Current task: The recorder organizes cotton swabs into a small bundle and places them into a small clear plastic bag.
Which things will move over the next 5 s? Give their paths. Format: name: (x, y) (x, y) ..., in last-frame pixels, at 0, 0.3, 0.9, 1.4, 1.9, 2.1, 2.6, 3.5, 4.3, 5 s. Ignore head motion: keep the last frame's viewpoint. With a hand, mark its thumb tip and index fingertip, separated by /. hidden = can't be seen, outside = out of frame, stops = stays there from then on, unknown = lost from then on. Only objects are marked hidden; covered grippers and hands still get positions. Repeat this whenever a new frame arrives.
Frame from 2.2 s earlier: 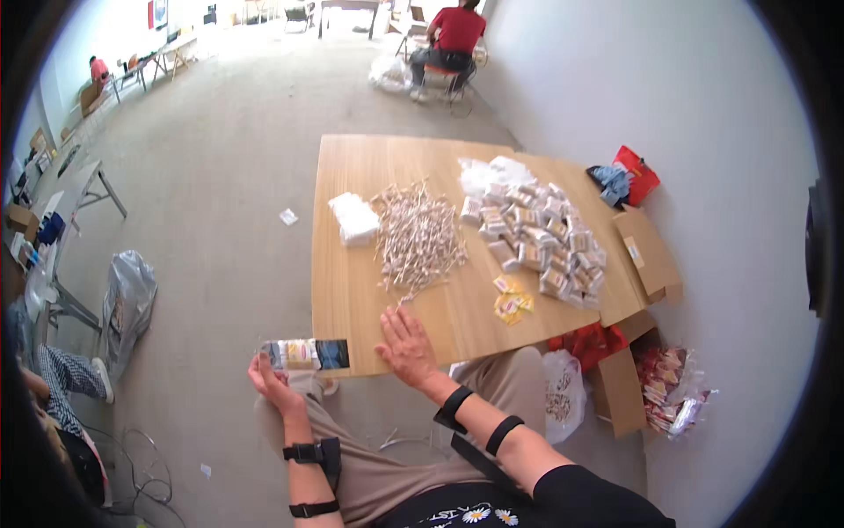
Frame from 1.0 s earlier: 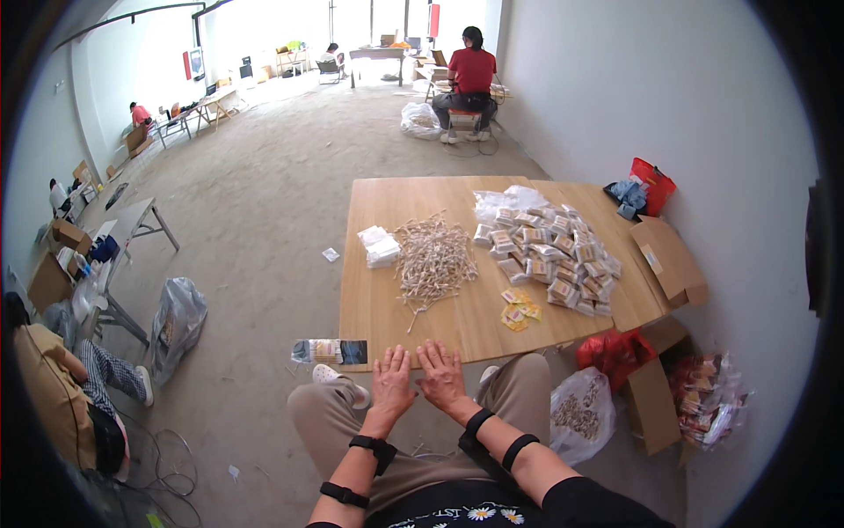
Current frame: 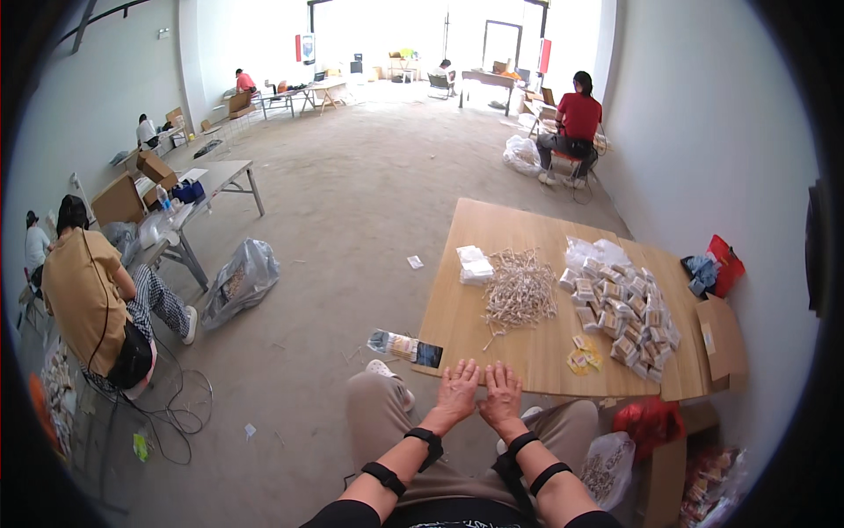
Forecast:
left hand: (473, 401)/(477, 368) (473, 406)/(478, 372) (467, 412)/(475, 373) (453, 387)/(455, 390) (477, 384)/(477, 382) (482, 363)/(479, 351) (471, 363)/(470, 362) (470, 365)/(470, 362) (482, 394)/(484, 368) (481, 403)/(485, 366)
right hand: (482, 402)/(490, 369) (482, 408)/(491, 373) (486, 366)/(494, 363) (439, 402)/(456, 403) (466, 396)/(473, 394) (510, 360)/(517, 355) (505, 361)/(506, 359) (491, 366)/(493, 364) (496, 362)/(497, 361) (520, 356)/(520, 351)

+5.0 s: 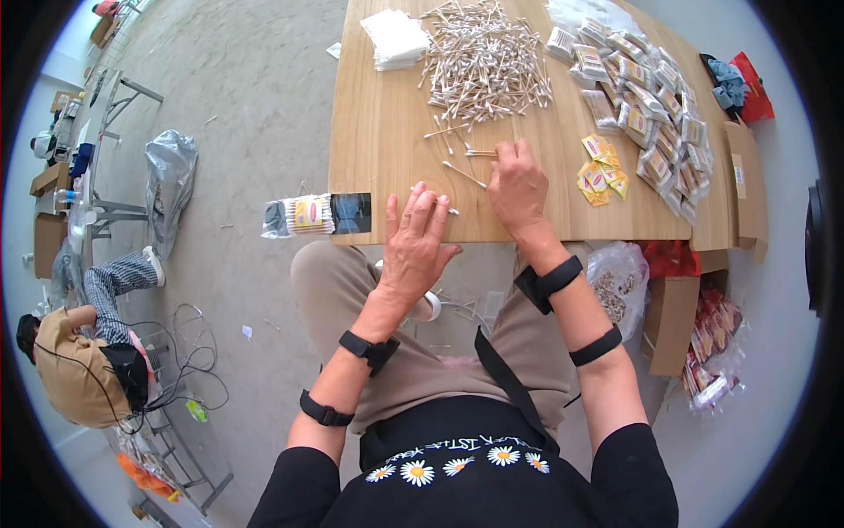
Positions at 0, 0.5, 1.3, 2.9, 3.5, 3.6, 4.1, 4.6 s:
small bundle of cotton swabs: (437, 202) (438, 203) (437, 199) (440, 192) (438, 192) (437, 188) stops
left hand: (453, 253)/(446, 200) (454, 252)/(449, 201) (465, 253)/(450, 183) (468, 245)/(450, 180) stops
right hand: (500, 169)/(499, 162) (501, 168)/(500, 163) (452, 149)/(457, 146) (467, 145)/(469, 142) (462, 161)/(464, 161) (453, 168)/(456, 167) (454, 169)/(459, 155) (462, 167)/(463, 161)

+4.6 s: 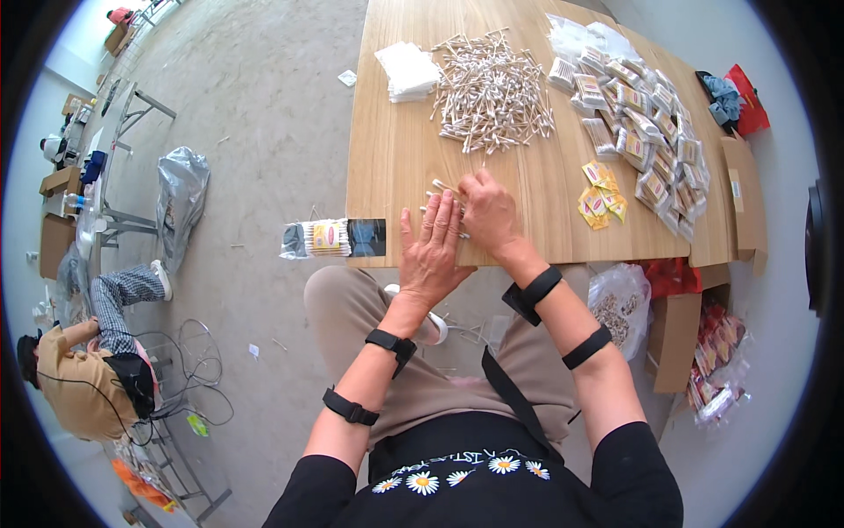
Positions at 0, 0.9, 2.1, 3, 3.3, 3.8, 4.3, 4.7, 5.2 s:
left hand: (474, 269)/(457, 204) (472, 276)/(456, 202) (463, 274)/(451, 208) (443, 270)/(442, 208) (446, 269)/(443, 207) (451, 267)/(443, 204) (453, 271)/(446, 205) (457, 257)/(450, 204) (450, 243)/(449, 198)
right hand: (470, 195)/(472, 189) (487, 163)/(485, 156) (462, 207)/(464, 200) (465, 232)/(472, 190) (495, 159)/(491, 150) (448, 191)/(449, 191) (516, 159)/(511, 157) (518, 152)/(514, 151) (460, 185)/(457, 183)

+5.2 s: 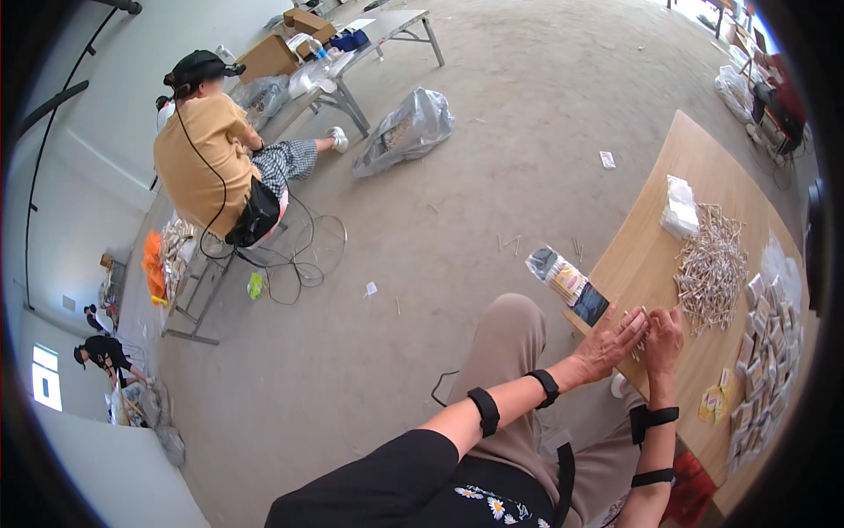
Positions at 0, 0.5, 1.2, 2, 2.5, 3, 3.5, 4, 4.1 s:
left hand: (616, 353)/(646, 322) (623, 353)/(647, 326) (613, 350)/(641, 320) (506, 309)/(512, 291) (552, 312)/(559, 298) (611, 319)/(615, 300) (614, 306)/(618, 291) (610, 305)/(615, 295) (599, 325)/(605, 319)
right hand: (655, 319)/(654, 316) (649, 346)/(667, 327) (615, 353)/(649, 323) (604, 360)/(650, 320) (566, 361)/(613, 311) (594, 385)/(654, 355) (593, 363)/(654, 328) (586, 355)/(638, 314) (589, 354)/(640, 314)

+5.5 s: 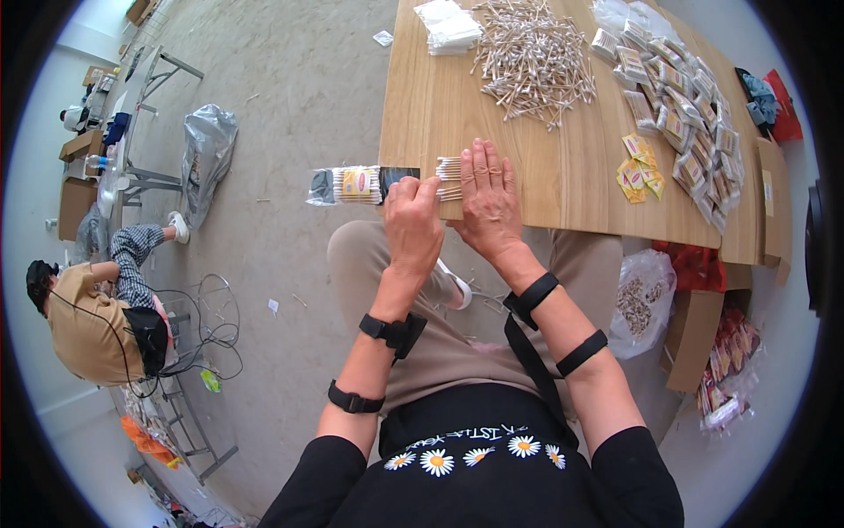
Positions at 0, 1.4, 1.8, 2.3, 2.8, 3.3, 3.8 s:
left hand: (433, 198)/(437, 184) (436, 181)/(438, 170) (439, 176)/(443, 165) (435, 162)/(438, 151) (437, 160)/(438, 144) (425, 151)/(440, 140) (452, 162)/(450, 146)
right hand: (452, 215)/(470, 152) (460, 204)/(468, 153) (465, 201)/(468, 153) (460, 209)/(468, 154) stops

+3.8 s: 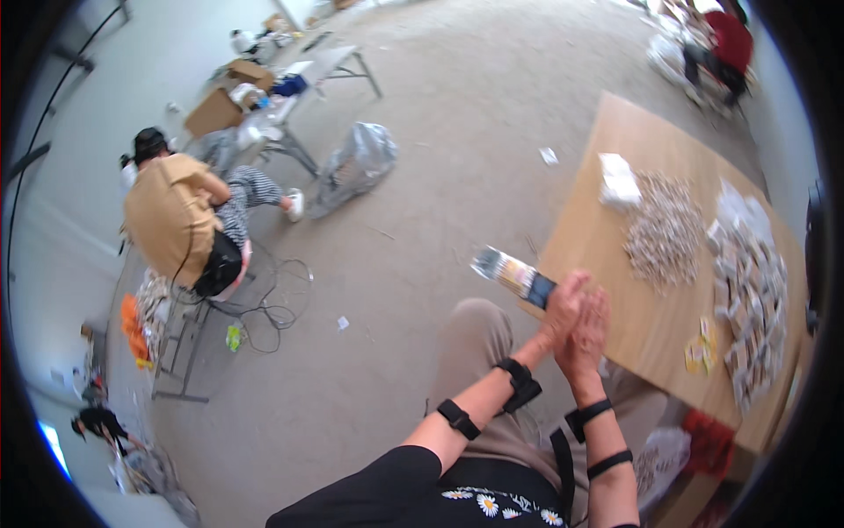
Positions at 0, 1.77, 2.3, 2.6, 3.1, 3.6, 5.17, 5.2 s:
left hand: (584, 290)/(587, 277) (550, 320)/(563, 282) (560, 323)/(581, 286) (560, 321)/(578, 287) (532, 327)/(516, 310) (502, 253)/(503, 261) stops

